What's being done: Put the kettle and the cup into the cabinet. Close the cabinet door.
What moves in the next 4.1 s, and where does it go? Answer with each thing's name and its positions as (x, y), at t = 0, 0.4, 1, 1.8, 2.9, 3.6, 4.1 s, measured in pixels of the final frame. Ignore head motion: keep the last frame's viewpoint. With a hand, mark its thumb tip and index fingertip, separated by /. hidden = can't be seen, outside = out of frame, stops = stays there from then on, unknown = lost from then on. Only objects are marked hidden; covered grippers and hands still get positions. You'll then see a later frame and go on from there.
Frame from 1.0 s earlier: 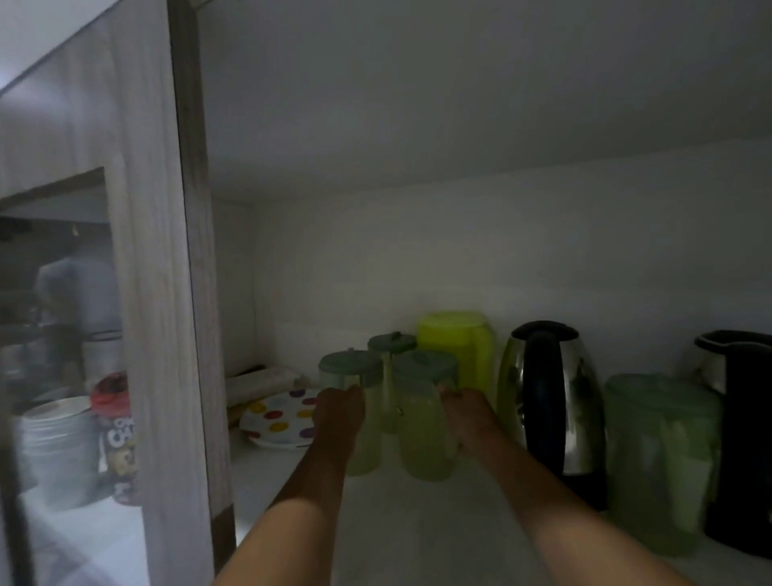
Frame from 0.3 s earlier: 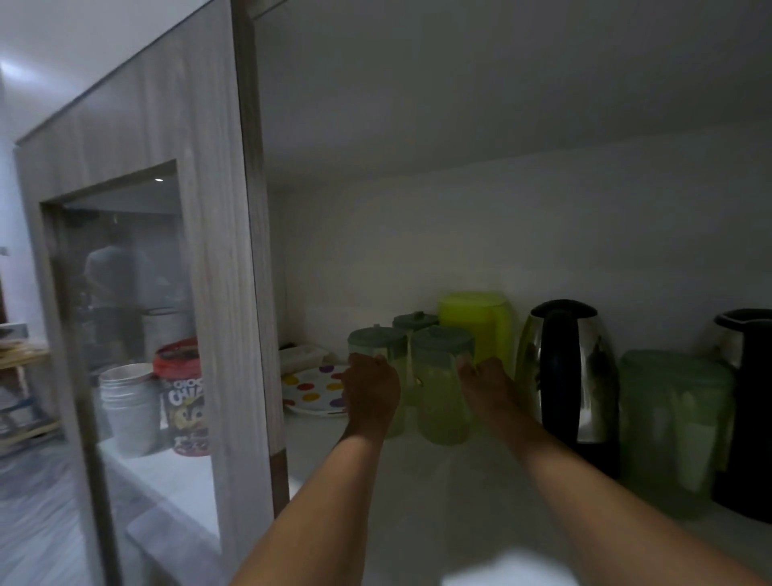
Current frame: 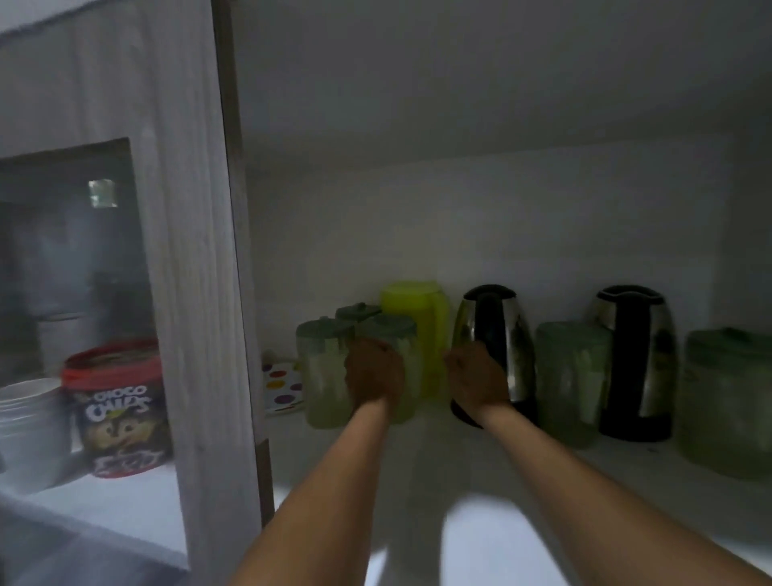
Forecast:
wood-framed glass cabinet door: hidden hidden hidden hidden outside (670, 405) (690, 425)
left hand: (377, 342)/(374, 346) (585, 435)/(587, 441) unknown
right hand: (447, 351)/(458, 360) outside unknown

